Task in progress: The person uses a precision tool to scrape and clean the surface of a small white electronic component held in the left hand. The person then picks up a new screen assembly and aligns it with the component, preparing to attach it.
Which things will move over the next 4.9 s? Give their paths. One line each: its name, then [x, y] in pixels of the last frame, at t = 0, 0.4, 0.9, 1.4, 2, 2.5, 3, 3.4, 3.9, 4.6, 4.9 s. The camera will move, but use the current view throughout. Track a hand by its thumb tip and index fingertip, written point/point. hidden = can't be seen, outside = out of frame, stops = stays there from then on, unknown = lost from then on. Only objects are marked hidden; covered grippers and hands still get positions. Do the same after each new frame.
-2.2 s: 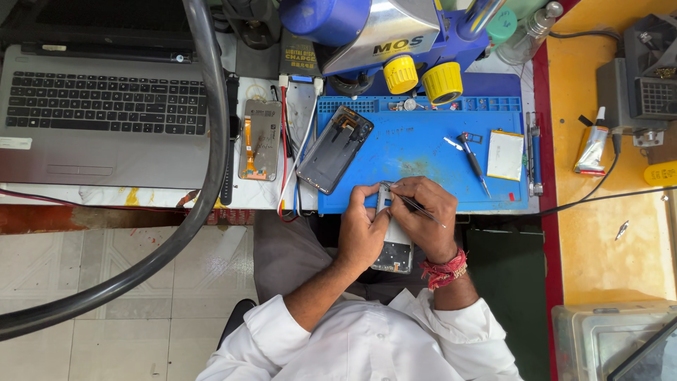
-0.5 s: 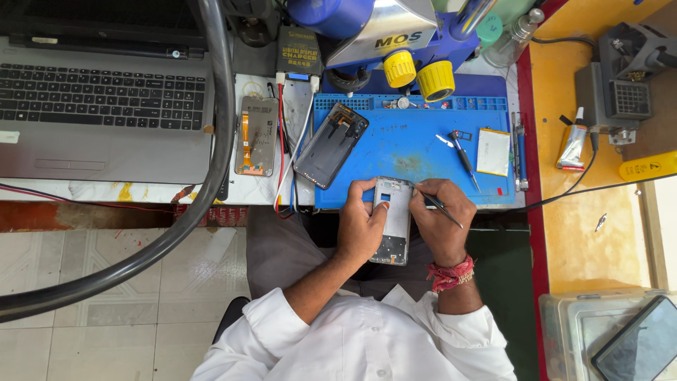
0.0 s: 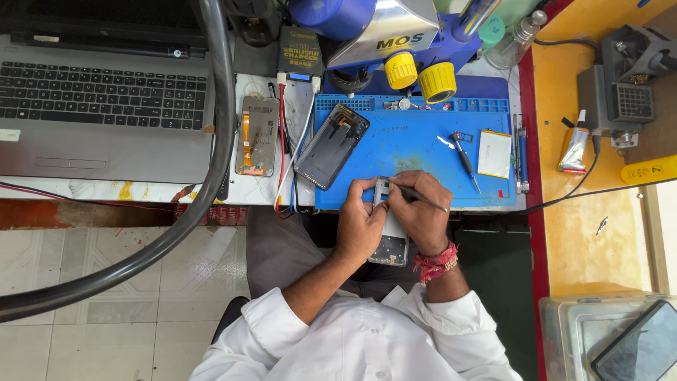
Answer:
metal precision tweezers: [418, 196] [421, 193] [418, 191] [422, 194] [425, 192] [428, 191] stops

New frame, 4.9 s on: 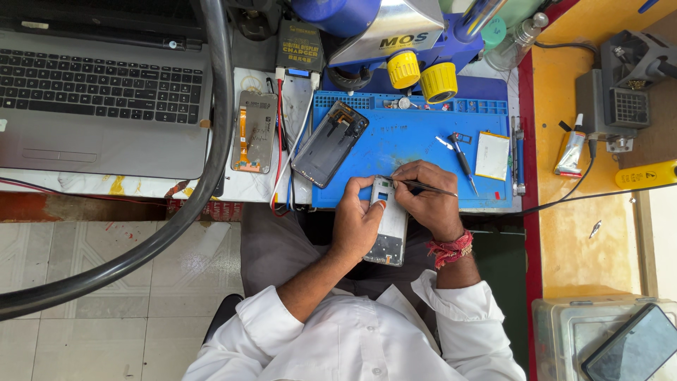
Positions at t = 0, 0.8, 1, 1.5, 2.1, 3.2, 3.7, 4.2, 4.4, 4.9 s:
silver-white phone mid-frame: [387, 220] [386, 218] [386, 219] [382, 206] stops
metal precision tweezers: [424, 186] [440, 189] [439, 196] [403, 188] [398, 189] [405, 184] [412, 183] [406, 186] stops
left hand: [382, 202]/[374, 181] [381, 201]/[372, 178] [380, 203]/[370, 174] [362, 186]/[368, 173] stops
right hand: [399, 182]/[398, 176] [411, 185]/[413, 180] [409, 182]/[413, 179] [373, 184]/[375, 177] [368, 185]/[371, 178] [375, 180]/[377, 176] [380, 178]/[384, 173] [377, 179]/[379, 175] stops

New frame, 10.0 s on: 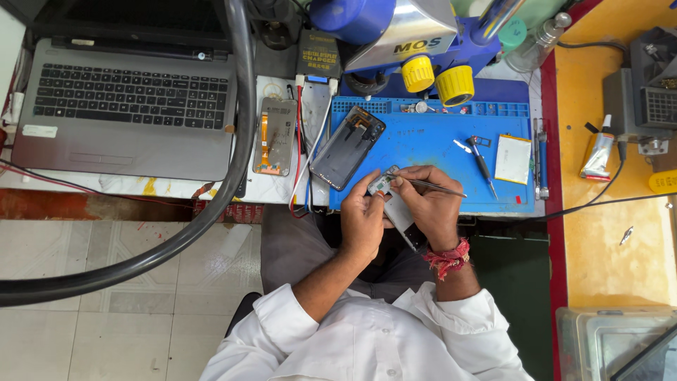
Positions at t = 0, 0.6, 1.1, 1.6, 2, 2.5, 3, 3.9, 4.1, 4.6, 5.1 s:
metal precision tweezers: [431, 186] [423, 188] [428, 185] [425, 184] [430, 186] [429, 185] [430, 182] [435, 182] [435, 183] [426, 188] [456, 185]
right hand: [399, 180]/[403, 177] [393, 183]/[397, 179] [397, 178]/[401, 176] [396, 179]/[400, 176] [399, 180]/[403, 177] [399, 179]/[403, 176] [404, 175]/[406, 173] [407, 172]/[410, 169] [408, 172]/[410, 170] [399, 178]/[402, 175] [425, 175]/[430, 170]

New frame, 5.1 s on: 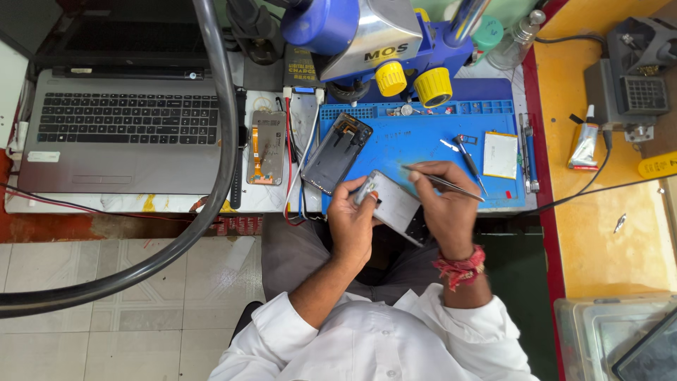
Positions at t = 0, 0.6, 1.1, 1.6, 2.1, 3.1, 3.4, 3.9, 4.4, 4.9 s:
silver-white phone mid-frame: [394, 206] [395, 170] [393, 190] [391, 191] [393, 192] stops
metal precision tweezers: [444, 183] [492, 199] [410, 200] [386, 208] [389, 209] [389, 218] [389, 219] [393, 217] [395, 215] [402, 211]
left hand: [374, 193]/[368, 179] [374, 175]/[369, 161] [362, 195]/[371, 199] [361, 200]/[369, 204] [363, 203]/[369, 206] [362, 205]/[366, 190] stops
right hand: [413, 175]/[419, 170] [460, 183]/[467, 180] [389, 194]/[391, 186] [363, 200]/[365, 193] [367, 201]/[368, 195] [368, 206]/[372, 203] [368, 208]/[373, 203] [371, 207]/[375, 202] [373, 203]/[376, 200] [379, 201]/[383, 197]

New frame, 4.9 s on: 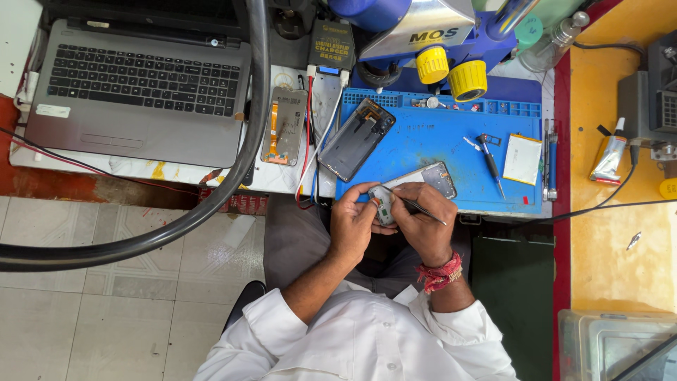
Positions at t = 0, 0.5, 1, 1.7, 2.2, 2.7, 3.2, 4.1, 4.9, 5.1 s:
metal precision tweezers: [418, 207] [426, 204] [418, 211] [435, 200] [431, 212] [419, 215] [423, 210] [425, 212] [423, 212] [429, 210]
right hand: [395, 195]/[399, 192] [401, 192]/[406, 189] [397, 198]/[402, 193] [416, 185]/[419, 181] [404, 199]/[408, 196] [398, 202]/[401, 198] [398, 200]/[402, 196] [401, 201]/[404, 196] [400, 203]/[402, 198] [403, 197]/[407, 196]

